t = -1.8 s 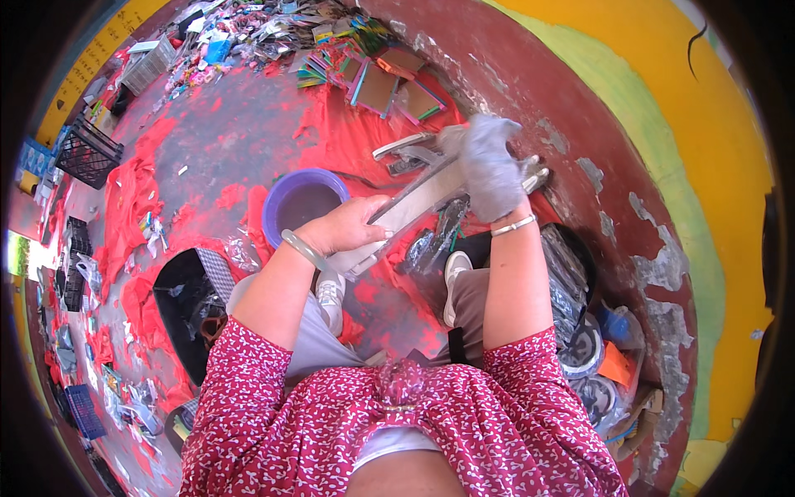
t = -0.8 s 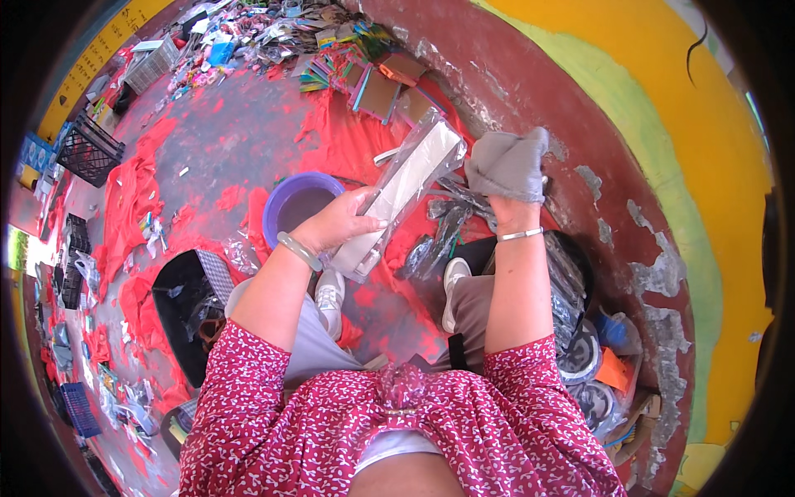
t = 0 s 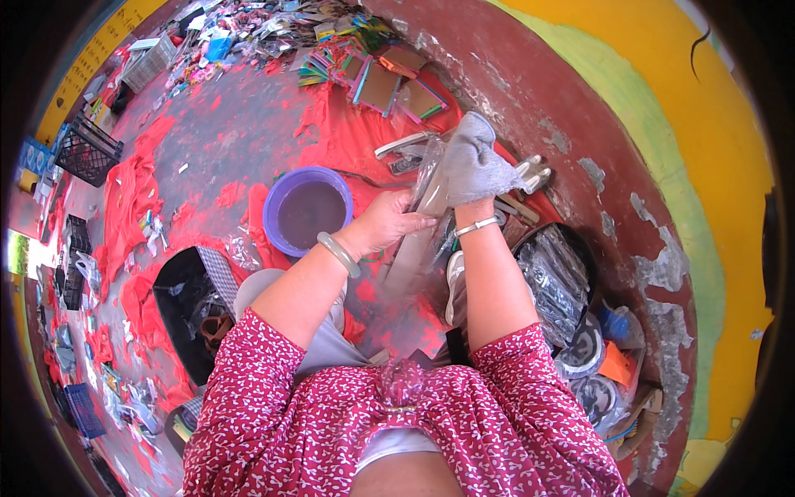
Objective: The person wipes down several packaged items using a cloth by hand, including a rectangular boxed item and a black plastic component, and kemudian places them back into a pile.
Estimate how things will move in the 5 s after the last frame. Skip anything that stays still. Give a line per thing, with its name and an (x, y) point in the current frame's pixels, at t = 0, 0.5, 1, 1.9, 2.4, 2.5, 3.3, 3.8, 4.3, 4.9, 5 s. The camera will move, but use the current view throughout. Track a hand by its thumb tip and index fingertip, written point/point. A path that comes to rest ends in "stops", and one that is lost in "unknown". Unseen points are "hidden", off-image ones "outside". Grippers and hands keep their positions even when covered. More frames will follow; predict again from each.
beige belt in clear plastic sleeve: (424, 214) (415, 222) (416, 223) (408, 201) (410, 201) (410, 201) (410, 214) (398, 234) (387, 232) (332, 189) (327, 187)
gray wiping cloth: (473, 163) (486, 161) (491, 162) (444, 172) (457, 168) (457, 169) (433, 167) (406, 189) (394, 190) (394, 222) (398, 216)
left hand: (434, 220)/(441, 208) (430, 219)/(439, 205) (428, 217)/(438, 207) (412, 196)/(418, 187) (418, 191)/(426, 182) (417, 191)/(425, 182) (373, 144)/(373, 141) (385, 151)/(402, 149) (359, 131)/(373, 134) (277, 114)/(289, 115) (258, 115)/(273, 114)
right hand: (441, 140)/(444, 133) (462, 134)/(469, 127) (478, 135)/(482, 143) (438, 137)/(418, 140) (440, 142)/(440, 139) (437, 137)/(431, 137) (398, 154)/(393, 142) (379, 173)/(369, 167) (365, 190)/(353, 174) (383, 259)/(360, 225) (385, 255)/(357, 213)

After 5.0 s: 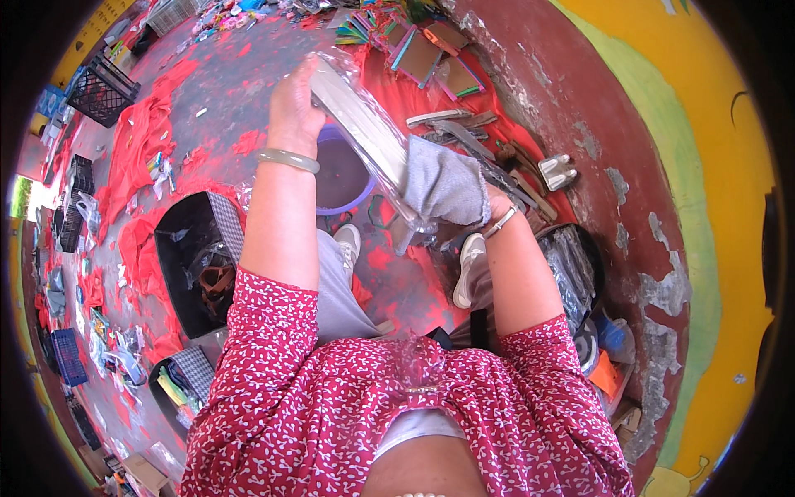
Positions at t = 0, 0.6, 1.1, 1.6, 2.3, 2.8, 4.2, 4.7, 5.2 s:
beige belt in clear plastic sleeve: (375, 143) (389, 105) (409, 83) (412, 83) (391, 104) (384, 102) (341, 96) (371, 104) (352, 100)
gray wiping cloth: (445, 186) (477, 166) (465, 188) (458, 157) (491, 150) (457, 159) (477, 168) (451, 168) (465, 177)
left hand: (311, 57)/(325, 59) (296, 55)/(332, 49) (399, 78)/(427, 85) (410, 86)/(416, 93) (371, 82)/(386, 82) (360, 83)/(376, 80) (318, 74)/(329, 73) (351, 79)/(363, 80) (328, 74)/(341, 75)
right hand: (426, 223)/(402, 176) (451, 125)/(435, 127) (443, 132)/(427, 136) (427, 145)/(434, 147) (474, 124)/(478, 116) (425, 130)/(430, 122) (472, 127)/(460, 134) (427, 151)/(421, 131) (434, 165)/(434, 141)

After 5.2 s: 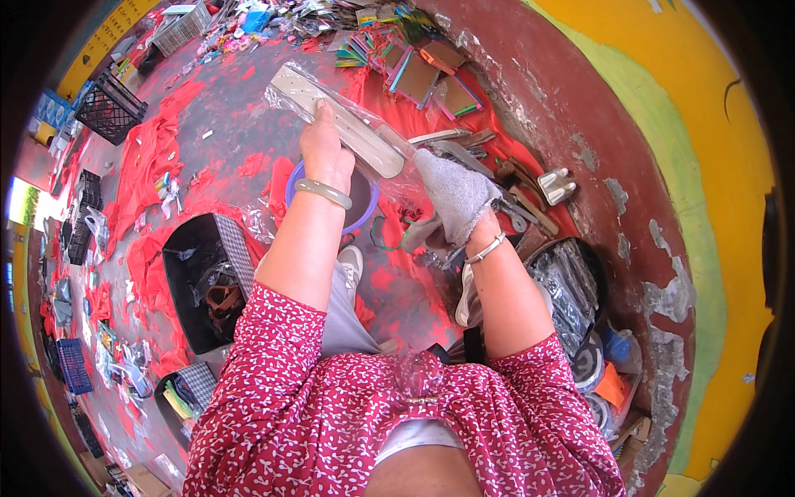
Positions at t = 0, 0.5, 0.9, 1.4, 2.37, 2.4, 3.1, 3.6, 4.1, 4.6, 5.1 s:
beige belt in clear plastic sleeve: (345, 125) (318, 120) (350, 125) (380, 124) (368, 104) (368, 104) (336, 109) (447, 188) (457, 223) (460, 228) (462, 209)
gray wiping cloth: (455, 196) (465, 186) (431, 202) (448, 181) (438, 188) (436, 186) (465, 175) (446, 166) (491, 155) (502, 156) (536, 164)
left hand: (321, 101)/(334, 101) (281, 97)/(297, 90) (318, 83)/(371, 80) (374, 98)/(393, 94) (377, 99)/(379, 87) (384, 101)/(387, 89) (334, 88)/(336, 84) (463, 179)/(469, 162) (476, 219)/(489, 200) (480, 223)/(494, 204) (470, 212)/(482, 197)
right hand: (424, 186)/(423, 163) (462, 176)/(468, 165) (387, 168)/(380, 158) (404, 160)/(400, 144) (441, 136)/(418, 129) (420, 130)/(394, 130) (448, 167)/(444, 162) (457, 146)/(447, 143) (542, 135)/(521, 142) (567, 138)/(537, 150) (576, 157)/(556, 151)

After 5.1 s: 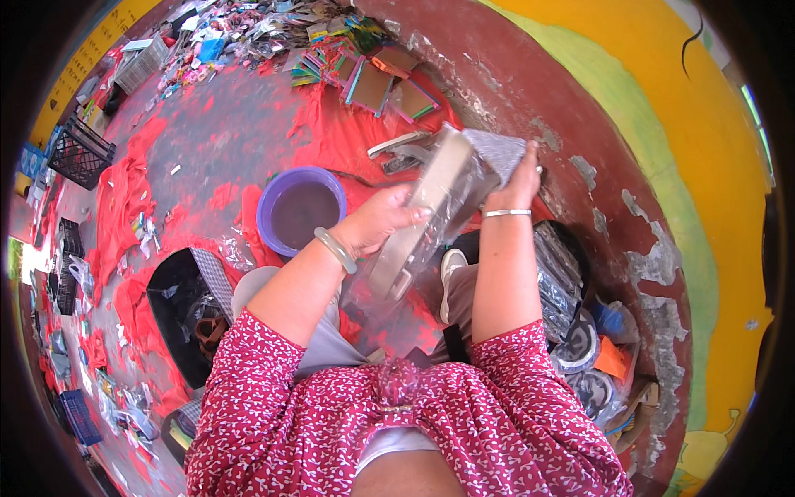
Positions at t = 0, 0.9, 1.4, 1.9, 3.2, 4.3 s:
beige belt in clear plastic sleeve: (422, 211) (398, 180) (385, 192) (370, 168) (370, 159) (411, 209)
gray wiping cloth: (494, 155) (472, 152) (395, 139) (450, 172) (362, 158) (404, 164)
left hand: (430, 212)/(441, 196) (401, 178)/(406, 161) (393, 174)/(398, 152) (371, 155)/(379, 142) (370, 135)/(377, 127) (416, 193)/(418, 157)
right hand: (533, 141)/(513, 138) (491, 131)/(487, 117) (395, 167)/(391, 150) (484, 129)/(480, 114) (421, 150)/(415, 162) (435, 130)/(439, 146)

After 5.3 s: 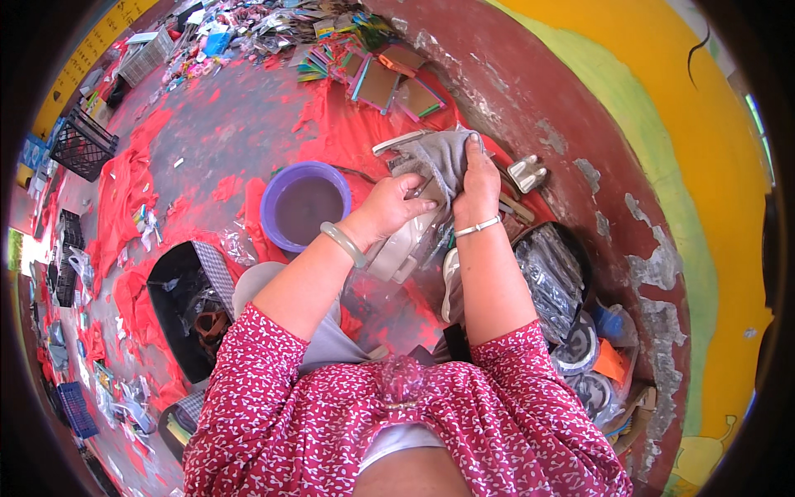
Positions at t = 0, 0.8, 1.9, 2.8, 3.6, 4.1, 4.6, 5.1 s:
beige belt in clear plastic sleeve: (420, 221) (444, 186) (375, 143) (318, 140) (327, 137) (368, 138) (407, 176) (428, 203)
gray wiping cloth: (440, 162) (453, 152) (382, 220) (391, 213) (451, 131) (398, 147) (446, 158) (470, 137)
left hand: (433, 204)/(436, 188) (433, 213)/(436, 203) (380, 127)/(394, 135) (291, 108)/(307, 110) (315, 113)/(332, 114) (357, 126)/(395, 130) (402, 156)/(416, 140) (436, 187)/(445, 169)
right hand: (471, 136)/(457, 135) (480, 132)/(474, 128) (379, 193)/(374, 184) (402, 191)/(394, 183) (476, 140)/(452, 125) (381, 181)/(393, 149) (473, 138)/(449, 120) (471, 125)/(475, 124)

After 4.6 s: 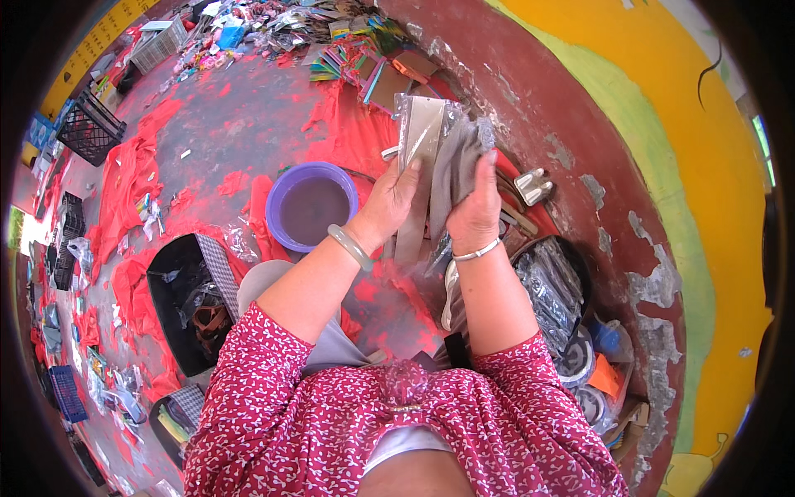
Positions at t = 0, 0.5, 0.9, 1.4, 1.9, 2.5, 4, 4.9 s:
beige belt in clear plastic sleeve: (420, 184) (438, 211) (441, 211) (440, 212) (437, 212) (394, 168) (405, 174) (393, 168)
gray wiping cloth: (460, 168) (484, 149) (484, 151) (499, 143) (499, 146) (473, 162) (439, 152) (407, 225)
left hand: (417, 164)/(430, 148) (448, 196)/(457, 179) (450, 199)/(455, 180) (449, 196)/(450, 190) (446, 195)/(446, 191) (380, 136)/(402, 139) (412, 149)/(413, 143) (391, 142)/(400, 146)
right hand: (488, 151)/(465, 130) (486, 137)/(489, 137) (493, 133)/(488, 140) (495, 133)/(500, 146) (490, 136)/(502, 146) (522, 144)/(485, 125) (442, 154)/(449, 149) (399, 195)/(397, 183)

